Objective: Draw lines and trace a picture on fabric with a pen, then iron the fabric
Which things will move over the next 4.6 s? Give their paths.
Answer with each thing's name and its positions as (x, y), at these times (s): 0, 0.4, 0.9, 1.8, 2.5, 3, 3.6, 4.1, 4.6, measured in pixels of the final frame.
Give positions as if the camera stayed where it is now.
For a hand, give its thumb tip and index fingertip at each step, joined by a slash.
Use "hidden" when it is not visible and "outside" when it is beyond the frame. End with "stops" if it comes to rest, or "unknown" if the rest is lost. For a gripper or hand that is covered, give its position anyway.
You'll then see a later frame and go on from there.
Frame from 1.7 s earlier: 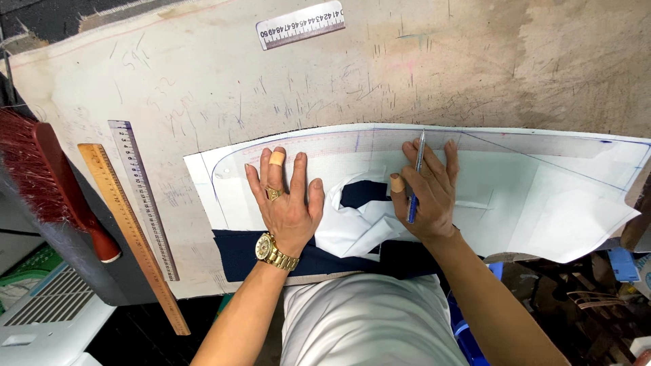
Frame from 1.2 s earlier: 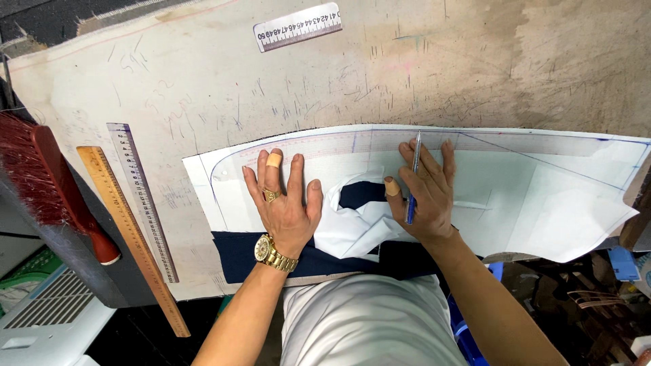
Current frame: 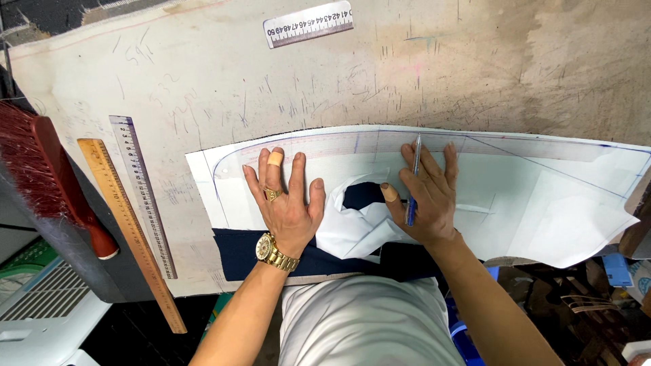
blue ballpoint pen: (415, 180) (411, 180) (413, 179) (412, 181) (412, 179) (413, 180) (413, 178) (410, 180) (330, 133)
clear curved ruler: (401, 142) (398, 142) (397, 142) (402, 144) (396, 141) (395, 141) (397, 139) (394, 144) (370, 149)
left hand: (317, 178)/(302, 155) (316, 178)/(301, 154) (316, 177)/(301, 154) (312, 168)/(305, 152) (315, 163)/(311, 147) (315, 163)/(312, 146) (314, 162)/(311, 146) (350, 174)/(345, 142) (335, 174)/(331, 153)
right hand: (382, 181)/(395, 170) (376, 183)/(392, 170) (377, 183)/(393, 170) (383, 181)/(394, 169) (387, 182)/(394, 173) (388, 180)/(394, 172) (387, 179)/(394, 172) (390, 181)/(393, 171) (315, 146)/(299, 136)

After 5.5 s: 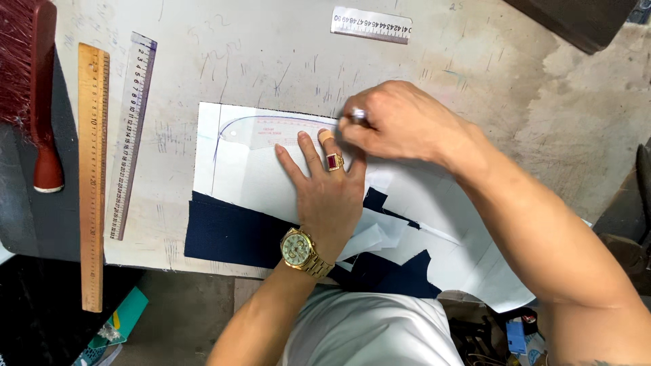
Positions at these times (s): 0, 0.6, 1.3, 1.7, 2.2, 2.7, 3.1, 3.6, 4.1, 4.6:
blue ballpoint pen: (355, 116) (393, 119) (405, 128) (449, 212) (464, 219) stops
clear curved ruler: (372, 150) (382, 150) (390, 148) (425, 170) (454, 178) stops
navy and white fabric garment panel: (376, 208) (383, 209) (386, 210) (393, 212) (395, 213) (397, 212) stops
left hand: (348, 164)/(353, 145) (345, 164)/(361, 138) (348, 165)/(362, 142) (389, 188)/(384, 157) (376, 178)/(377, 154) (375, 178)/(379, 152) (375, 178)/(378, 152) (375, 178)/(377, 152) (375, 177)/(376, 152) (386, 174)/(391, 150)
right hand: (337, 129)/(364, 139) (374, 125)/(379, 133) (380, 129)/(389, 139) (435, 210)/(436, 199) (449, 210)/(450, 205) (453, 210)/(453, 207) (450, 209)/(451, 207) stops

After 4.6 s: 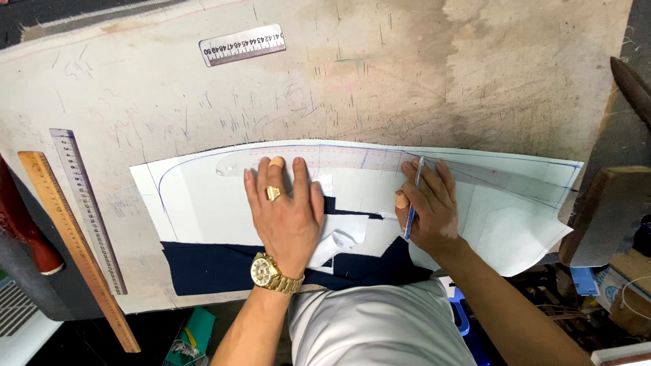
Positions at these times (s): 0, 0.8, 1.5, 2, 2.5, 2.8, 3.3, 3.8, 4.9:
blue ballpoint pen: (414, 198) (412, 197) (413, 198) (424, 203) (286, 130) (282, 139) (305, 140) (305, 142) (286, 141)
clear curved ruler: (388, 160) (389, 158) (386, 159) (392, 155) (402, 147) (402, 147) (401, 150) (396, 149) (400, 144)
left hand: (313, 181)/(307, 157) (345, 187)/(334, 158) (344, 185)/(334, 157) (341, 185)/(334, 157) (335, 185)/(325, 169) (334, 186)/(323, 174) (336, 186)/(326, 165) (336, 184)/(327, 164) (332, 183)/(323, 169)
right hand: (398, 190)/(399, 186) (395, 192)/(396, 186) (396, 190)/(396, 186) (401, 189)/(394, 180) (266, 143)/(262, 146) (264, 149)/(266, 150) (292, 149)/(296, 151) (292, 151)/(303, 156) (264, 150)/(289, 154)

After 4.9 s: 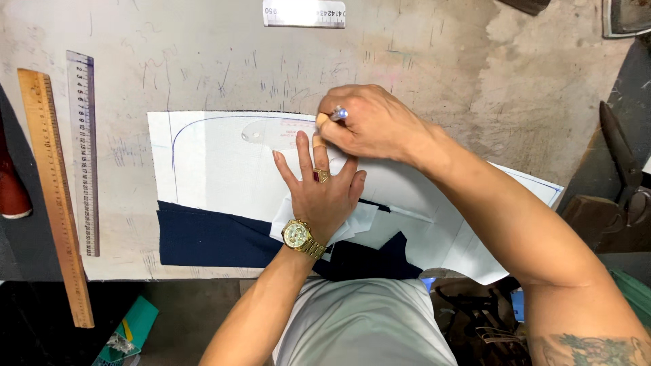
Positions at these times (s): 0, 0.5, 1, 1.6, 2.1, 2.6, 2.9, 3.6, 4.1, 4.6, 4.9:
blue ballpoint pen: (335, 116) (372, 120) (364, 123) (518, 232) (466, 271) (474, 262) (504, 245) (561, 256) (577, 269) (586, 277) (535, 250)
clear curved ruler: (399, 155) (397, 156) (394, 159) (311, 57) (301, 43) stops
navy and white fabric garment panel: (363, 202) (363, 202) (364, 205) (360, 208) (328, 199) (271, 203) (305, 242) (409, 278) (403, 272) (337, 263) (306, 256)
left hand: (360, 168)/(352, 154) (360, 167)/(357, 145) (362, 171)/(360, 148) (212, 97)/(182, 62) (134, 164)/(128, 177) (381, 244)/(379, 226) (453, 262)/(444, 249) (455, 266)/(445, 257) (456, 262)/(447, 253) (461, 263)/(448, 253) (455, 267)/(454, 262)
right hand: (313, 120)/(332, 130) (352, 125)/(368, 138) (353, 130)/(363, 141) (508, 215)/(502, 197) (453, 266)/(458, 250) (457, 263)/(454, 245) (489, 250)/(482, 233) (542, 273)/(547, 259) (555, 273)/(558, 265) (568, 274)/(564, 268) (521, 257)/(514, 240)

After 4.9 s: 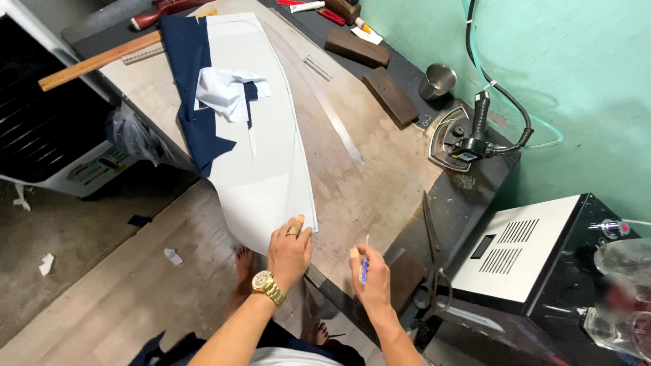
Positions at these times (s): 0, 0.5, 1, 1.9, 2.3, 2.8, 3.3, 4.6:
blue ballpoint pen: (365, 260) (316, 235) (368, 254) (261, 171) outside hidden hidden hidden
navy and white fabric garment panel: (247, 114) (246, 110) (269, 140) (271, 140) (271, 140) (271, 140) (271, 139) (266, 135)
left hand: (308, 239)/(310, 229) (190, 102)/(172, 88) (209, 134)/(198, 117) (264, 169)/(275, 160) outside outside (211, 56)/(214, 46) (237, 241)/(280, 204)
right hand: (353, 254)/(356, 248) (303, 221)/(314, 228) (356, 239)/(368, 245) (272, 185)/(274, 174) (277, 141)/(294, 139) (285, 195)/(298, 203) (306, 231)/(315, 233) (264, 245)/(255, 265)

